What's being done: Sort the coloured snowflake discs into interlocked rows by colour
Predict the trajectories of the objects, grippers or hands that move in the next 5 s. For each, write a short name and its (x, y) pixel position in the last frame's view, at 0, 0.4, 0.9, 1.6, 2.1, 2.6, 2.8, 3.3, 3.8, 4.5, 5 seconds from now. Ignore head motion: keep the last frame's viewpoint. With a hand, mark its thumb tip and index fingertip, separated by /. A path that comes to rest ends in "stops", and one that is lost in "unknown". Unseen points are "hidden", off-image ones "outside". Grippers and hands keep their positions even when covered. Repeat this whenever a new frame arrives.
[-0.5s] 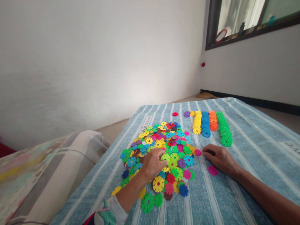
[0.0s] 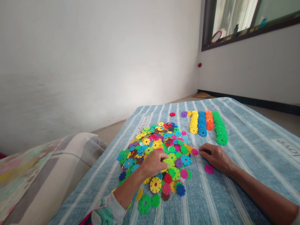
lime green snowflake disc: (174, 174) (174, 174) (174, 174) (174, 174) (174, 174) (174, 174) (174, 174) (174, 174) (185, 176) (187, 175) (188, 175)
lime green snowflake disc: (169, 162) (168, 160) (169, 161) (168, 161) (168, 163) (166, 164) (163, 158) hidden hidden hidden hidden
left hand: (167, 165)/(164, 167) (167, 164)/(167, 164) (166, 166)/(166, 167) (167, 167)/(168, 160) (167, 169)/(169, 159) (165, 167)/(161, 164) (162, 162)/(160, 161) (164, 158)/(167, 158) (180, 177)/(181, 181) (185, 178)/(186, 184) (186, 180)/(185, 184)
right hand: (201, 151)/(199, 154) (200, 150)/(199, 154) (200, 150)/(199, 153) (200, 150)/(199, 153) (201, 151)/(199, 153) (201, 151)/(199, 153) (201, 151)/(199, 153) (200, 151)/(199, 154) (202, 155)/(200, 157) (189, 180)/(184, 175) (191, 179)/(188, 182)

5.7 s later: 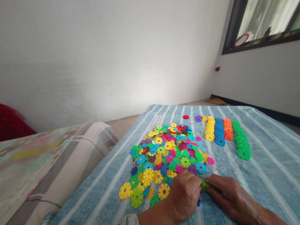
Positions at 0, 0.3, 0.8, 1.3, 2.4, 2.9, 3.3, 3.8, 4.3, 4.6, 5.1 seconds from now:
lime green snowflake disc: (205, 185) (202, 180) (204, 178) (215, 166) (231, 163) (245, 160) (249, 161) (249, 161) (250, 163) stops
left hand: (200, 186)/(201, 194) (197, 179)/(201, 187) (199, 177)/(204, 181) (196, 176)/(200, 181) (198, 176)/(199, 175) (197, 175)/(199, 176) (197, 175)/(199, 178) (195, 177)/(199, 180) (193, 178)/(196, 182) (186, 174)/(188, 176) (181, 170)/(181, 170)
right hand: (208, 189)/(205, 194) (206, 185)/(205, 188) (208, 184)/(202, 182) (219, 169)/(218, 171) (232, 163)/(229, 162) (246, 160)/(243, 160) (252, 159)/(250, 156) (246, 164)/(246, 161) (226, 163)/(226, 163) (214, 171)/(218, 176) (213, 168)/(216, 174)

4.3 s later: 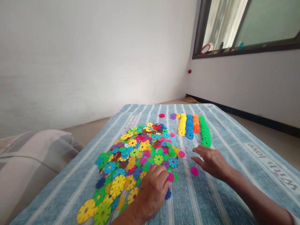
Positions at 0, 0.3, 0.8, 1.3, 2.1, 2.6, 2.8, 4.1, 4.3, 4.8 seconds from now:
lime green snowflake disc: hidden hidden hidden (151, 170) (152, 161) (157, 161) (157, 160) hidden hidden (159, 160)
left hand: (166, 178)/(169, 181) (160, 175)/(162, 177) (156, 172)/(155, 173) (151, 174)/(155, 165) (149, 163)/(148, 172) (149, 161)/(149, 169) (146, 161)/(149, 162) (147, 162)/(150, 166) stops
right hand: (194, 157)/(194, 156) (185, 166)/(188, 170) (185, 164)/(187, 168) (183, 162)/(185, 167) (152, 172)/(150, 165) (157, 165)/(154, 158) (158, 163)/(154, 157) (157, 160)/(156, 158) (158, 159)/(156, 157) (159, 164)/(159, 161)

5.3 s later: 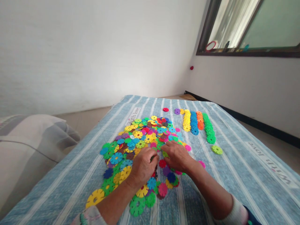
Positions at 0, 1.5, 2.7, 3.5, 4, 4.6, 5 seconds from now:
lime green snowflake disc: (165, 154) (164, 154) (222, 145) (218, 148) (218, 151) stops
right hand: (167, 156)/(164, 154) (163, 157)/(161, 155) (217, 145)/(219, 138) (214, 148)/(218, 141) (191, 162)/(188, 158) (164, 190)/(160, 179) (165, 190)/(160, 180)

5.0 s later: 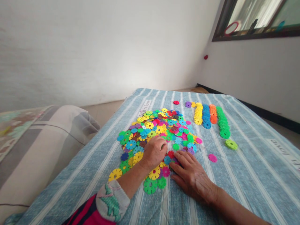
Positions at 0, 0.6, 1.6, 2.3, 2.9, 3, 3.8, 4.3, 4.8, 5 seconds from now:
left hand: (165, 144)/(166, 150) (170, 163)/(169, 154) (155, 144)/(161, 141) (149, 139)/(155, 135) (148, 139)/(155, 133) (148, 139)/(155, 133) (145, 139)/(153, 134) (143, 136)/(149, 133) stops
right hand: (173, 174)/(170, 166) (175, 169)/(173, 164) (176, 169)/(174, 164) (178, 169)/(176, 164) (180, 167)/(177, 163) (180, 167)/(178, 163) (180, 168)/(178, 164) (176, 176)/(171, 169) (146, 202)/(144, 179) (145, 199)/(145, 180)

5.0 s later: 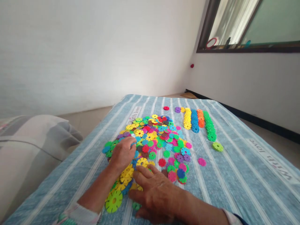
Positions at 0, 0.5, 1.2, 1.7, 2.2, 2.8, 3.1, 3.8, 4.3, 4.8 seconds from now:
dark green snowflake disc: (136, 206) (136, 206) (142, 208) (142, 223) (197, 140) (211, 137) stops
right hand: (134, 220)/(134, 198) (137, 219)/(140, 198) outside/(144, 198) (142, 224)/(141, 217) (196, 141)/(196, 142) (211, 134)/(210, 135) (208, 132)/(207, 133) (145, 180)/(147, 179) (180, 151)/(179, 149) (210, 142)/(213, 137)

